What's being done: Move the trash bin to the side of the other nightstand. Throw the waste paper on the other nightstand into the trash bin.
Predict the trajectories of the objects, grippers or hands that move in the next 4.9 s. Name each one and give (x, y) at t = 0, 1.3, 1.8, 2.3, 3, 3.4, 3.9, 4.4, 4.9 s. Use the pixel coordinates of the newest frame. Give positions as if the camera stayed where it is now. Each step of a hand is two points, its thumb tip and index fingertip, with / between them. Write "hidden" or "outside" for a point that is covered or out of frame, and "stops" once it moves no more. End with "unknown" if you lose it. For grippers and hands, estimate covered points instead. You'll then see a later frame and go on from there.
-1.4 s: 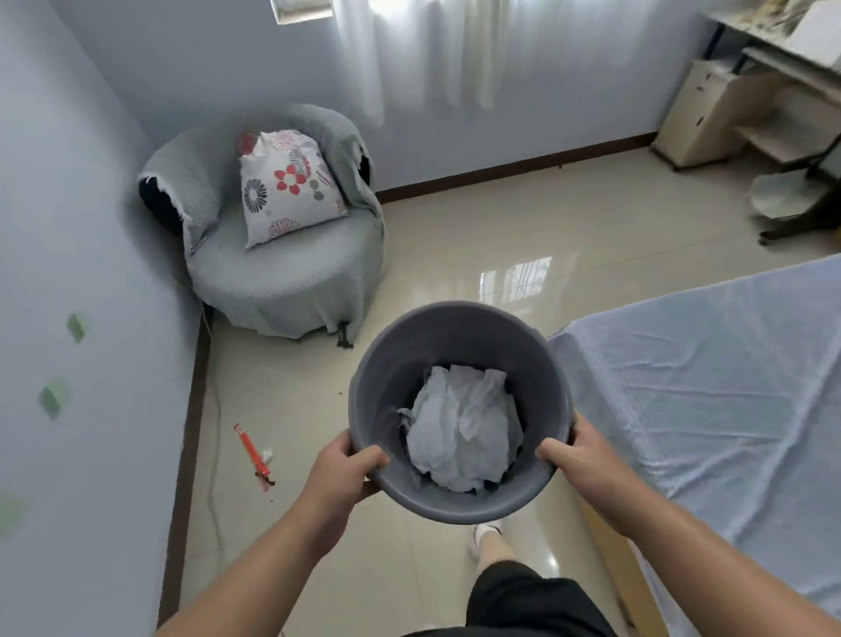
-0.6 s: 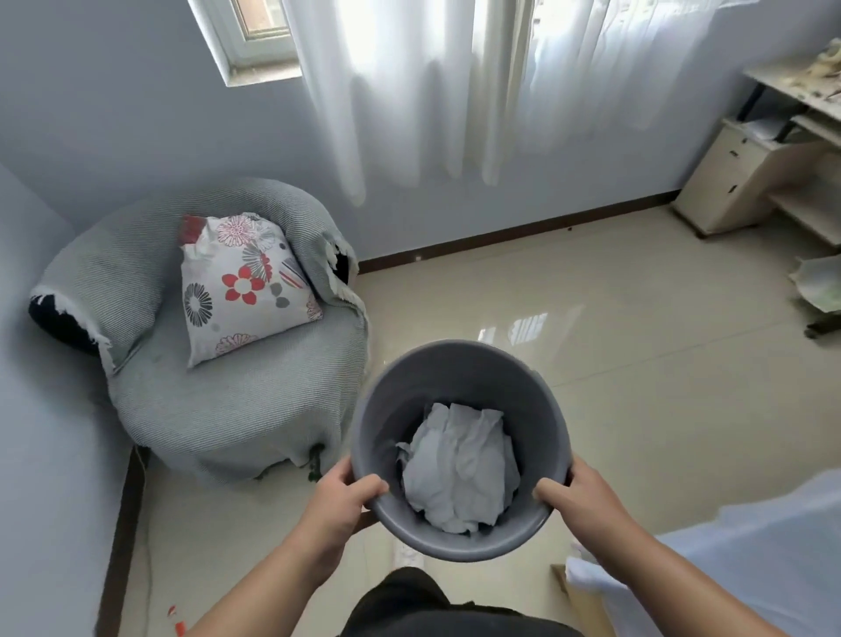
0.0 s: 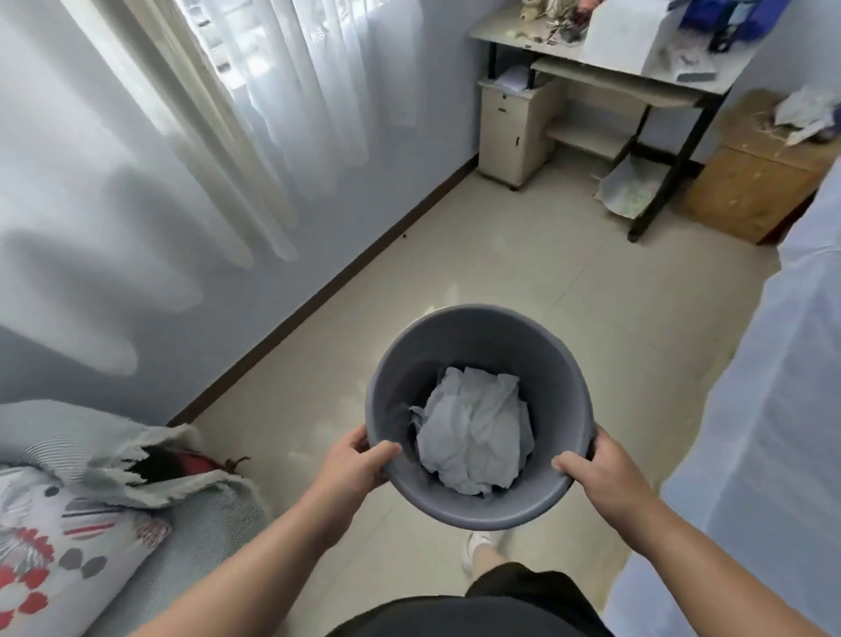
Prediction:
gray plastic trash bin: (480, 416) (754, 142) (839, 63) outside (816, 113) (744, 189) (728, 210) (737, 198) (737, 198)
left hand: (397, 453)/(403, 426) (691, 127)/(697, 129) (777, 59)/(781, 62) (806, 47)/(806, 50) (772, 110)/(773, 111) (712, 183)/(711, 183) (705, 199)/(697, 201) (783, 117)/(789, 115) (812, 117)/(817, 112)
right hand: (555, 462)/(551, 441) (797, 164)/(793, 175) outside outside outside (778, 200)/(780, 197) (757, 224)/(760, 226) (818, 112)/(815, 121) (818, 133)/(813, 129)

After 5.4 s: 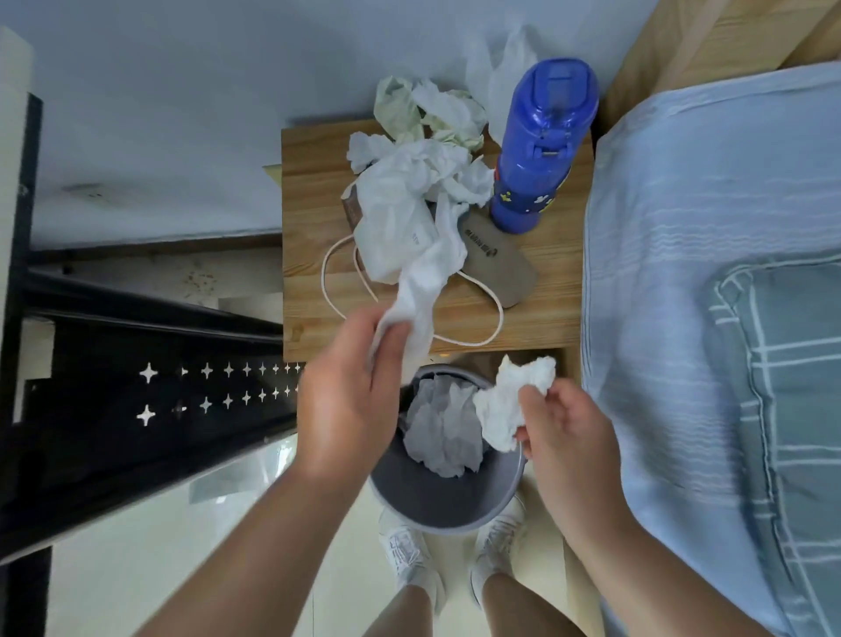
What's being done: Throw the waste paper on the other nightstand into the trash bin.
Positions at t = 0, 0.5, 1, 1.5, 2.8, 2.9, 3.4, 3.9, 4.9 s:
crumpled white tissue: (507, 398) (457, 416) hidden hidden hidden hidden hidden hidden hidden
long white tissue: (423, 292) (415, 439) hidden hidden hidden hidden hidden hidden hidden
crumpled pale yellow tissue: (397, 108) (397, 108) (397, 108) (397, 108) (397, 108) (397, 108) (397, 108) (409, 111) (347, 205)
crumpled white tissue: (472, 183) (472, 183) (472, 183) (472, 183) (472, 183) (472, 183) (472, 183) (425, 181) (436, 266)
left hand: (394, 323)/(398, 315) (412, 469)/(407, 446) (397, 208)/(401, 198) (416, 155)/(402, 146) (411, 460)/(420, 475) (410, 433)/(420, 443) (394, 156)/(410, 169) (416, 121)/(399, 98) (323, 199)/(317, 186)
right hand: (525, 393)/(523, 419) (483, 462)/(478, 448) (478, 254)/(469, 248) (451, 250)/(446, 228) (495, 448)/(484, 444) (498, 429)/(485, 434) (443, 210)/(438, 190) (440, 201)/(442, 158) (476, 250)/(466, 237)

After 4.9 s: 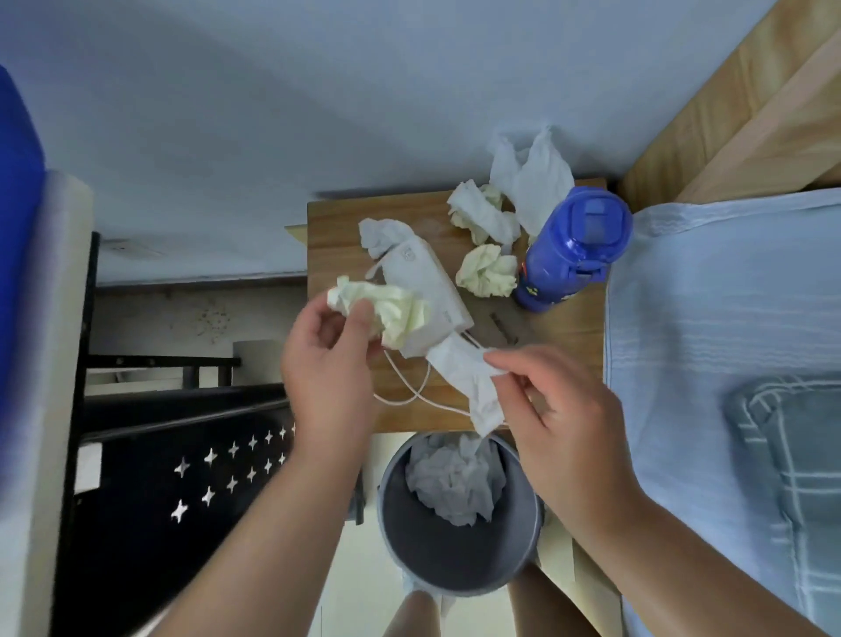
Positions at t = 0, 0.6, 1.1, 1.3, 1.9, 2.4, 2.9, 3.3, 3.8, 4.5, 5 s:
crumpled pale yellow tissue: (381, 309) (430, 531) hidden hidden hidden hidden hidden hidden hidden hidden hidden
crumpled white tissue: (469, 376) (478, 485) hidden hidden hidden hidden hidden hidden hidden hidden hidden
crumpled pale yellow tissue: (488, 271) (488, 271) (488, 271) (488, 271) (503, 260) (503, 194) (463, 412) (432, 519) (478, 513) hidden hidden
thin white tissue: (543, 180) (543, 180) (543, 180) (543, 180) (541, 175) (612, 129) (711, 399) (497, 513) hidden hidden hidden
thin white tissue: (506, 167) (506, 167) (506, 167) (506, 167) (506, 167) (506, 167) (506, 167) (506, 167) (506, 167) (506, 167) (528, 207)
left hand: (358, 305)/(352, 290) (422, 520)/(412, 506) (482, 413)/(482, 406) (495, 305)/(491, 265) (497, 269)/(502, 232) (509, 212)/(493, 171) (475, 418)/(455, 370) (443, 518)/(432, 490) (464, 492)/(462, 471) (503, 212)/(509, 158) (507, 203)/(496, 198)
right hand: (511, 368)/(500, 352) (489, 509)/(486, 490) (583, 393)/(570, 404) (688, 246)/(675, 235) (536, 183)/(548, 160) (622, 118)/(649, 147) (708, 399)/(695, 394) (498, 516)/(503, 530) (532, 458)/(525, 464) (593, 172)/(583, 166) (563, 216)/(561, 197)

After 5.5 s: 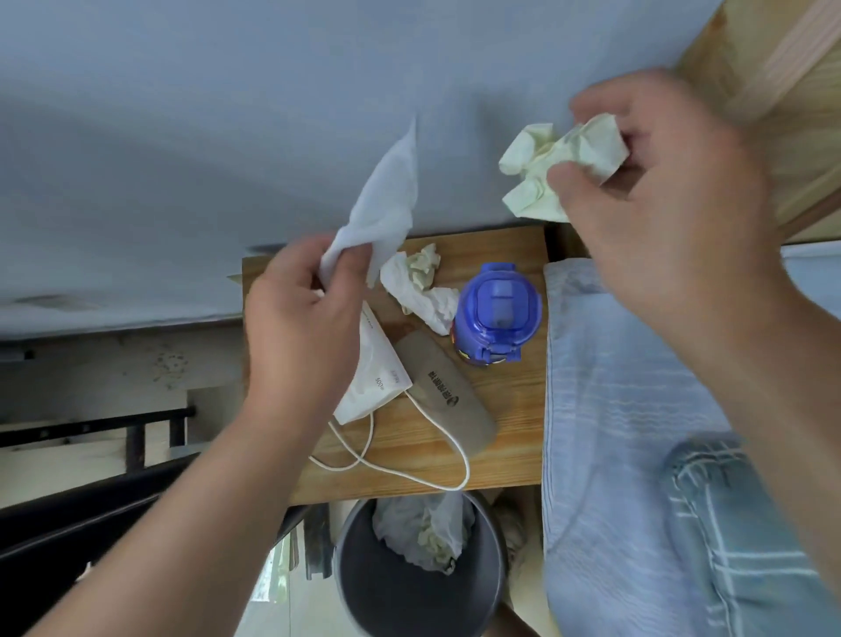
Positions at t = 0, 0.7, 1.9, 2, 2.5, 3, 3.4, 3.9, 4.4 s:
thin white tissue: (381, 206) (383, 588) hidden hidden hidden hidden hidden hidden hidden
crumpled pale yellow tissue: (559, 164) (431, 604) hidden hidden hidden hidden hidden hidden hidden
twisted white tissue: (420, 296) (420, 296) (420, 296) (420, 296) (420, 296) (429, 299) (360, 262) (381, 554) (383, 567)
crumpled pale yellow tissue: (423, 265) (423, 265) (423, 265) (423, 265) (423, 265) (432, 251) (509, 122) (455, 580) (424, 591)
small crumpled white tissue: (314, 290) (314, 290) hidden hidden hidden hidden (346, 292) (372, 604) (385, 612)
left hand: (354, 241)/(365, 281) (369, 602)/(380, 627) (351, 270)/(339, 244) (366, 275)/(344, 238) (366, 283)/(372, 256) (398, 285)/(414, 271) (320, 272)/(322, 259) (357, 579)/(354, 553) (377, 600)/(372, 585)
right hand: (563, 159)/(574, 101) (429, 597)/(433, 559) (499, 132)/(462, 143) (482, 117)/(454, 131) (444, 276)/(413, 247) (442, 258)/(436, 235) (520, 155)/(534, 126) outside/(487, 598) (429, 634)/(442, 586)

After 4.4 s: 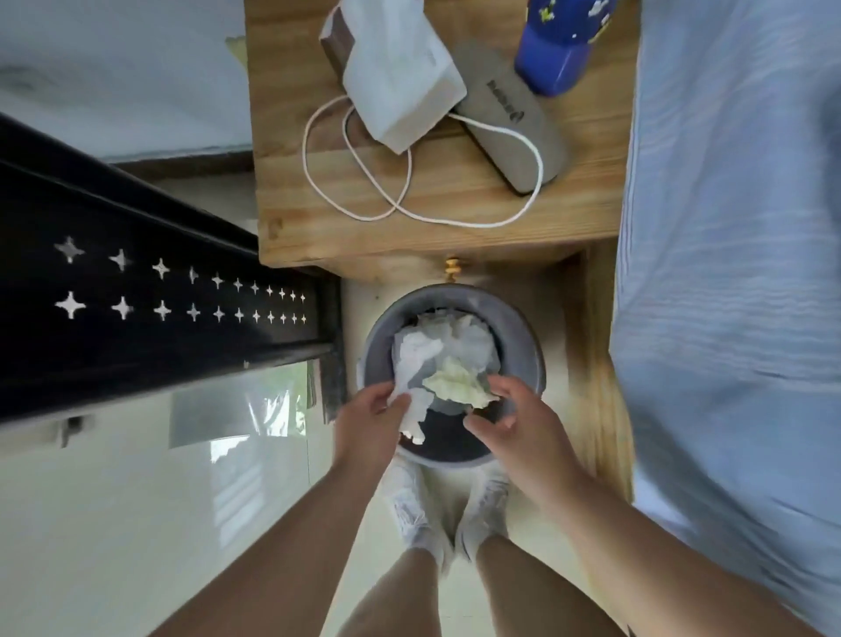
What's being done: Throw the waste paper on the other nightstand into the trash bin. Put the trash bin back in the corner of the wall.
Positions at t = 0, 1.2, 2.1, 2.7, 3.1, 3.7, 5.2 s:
gray plastic trash bin: (451, 374) outside hidden hidden hidden hidden hidden
left hand: (408, 393)/(401, 385) outside unknown
right hand: (466, 416)/(480, 379) outside unknown

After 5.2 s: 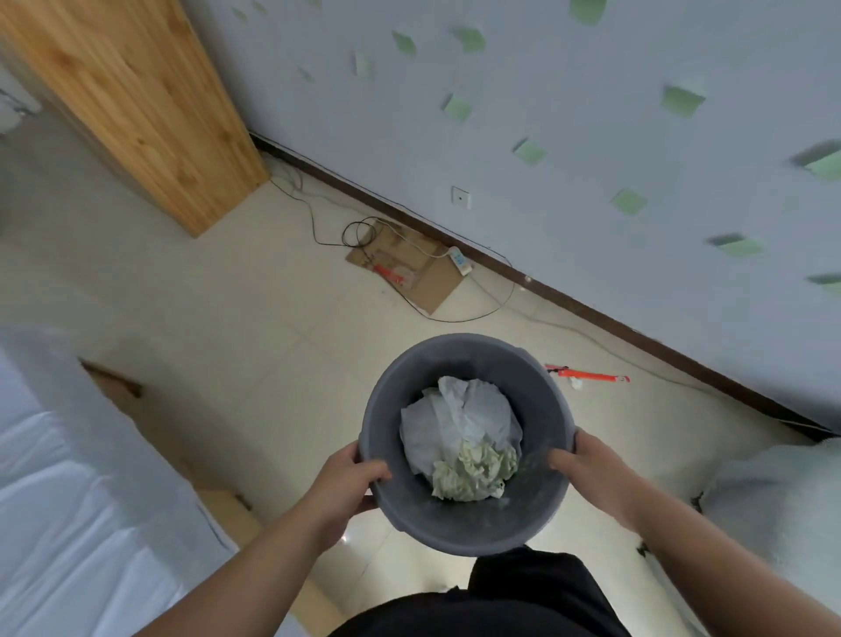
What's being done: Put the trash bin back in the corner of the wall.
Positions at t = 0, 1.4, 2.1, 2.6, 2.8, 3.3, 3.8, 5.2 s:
gray plastic trash bin: (467, 444) (95, 186) outside outside outside outside outside outside
left hand: (388, 475)/(395, 451) (43, 207)/(46, 212) outside outside outside outside outside outside
right hand: (544, 463)/(535, 449) (122, 150)/(129, 162) outside outside outside outside outside outside

